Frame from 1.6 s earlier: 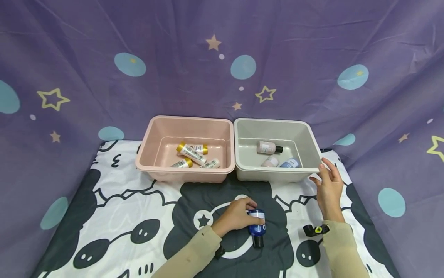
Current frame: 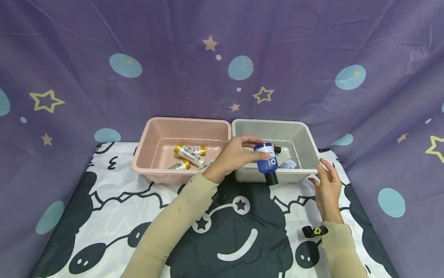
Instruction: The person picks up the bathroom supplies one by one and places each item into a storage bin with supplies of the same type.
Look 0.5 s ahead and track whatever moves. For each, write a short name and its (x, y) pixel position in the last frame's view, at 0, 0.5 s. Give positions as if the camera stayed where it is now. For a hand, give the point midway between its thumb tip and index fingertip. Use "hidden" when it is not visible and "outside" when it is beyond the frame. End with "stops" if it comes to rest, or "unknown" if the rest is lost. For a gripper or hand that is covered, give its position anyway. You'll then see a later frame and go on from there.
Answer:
dark blue bottle with black cap: (266, 161) (277, 134)
left hand: (262, 149) (273, 123)

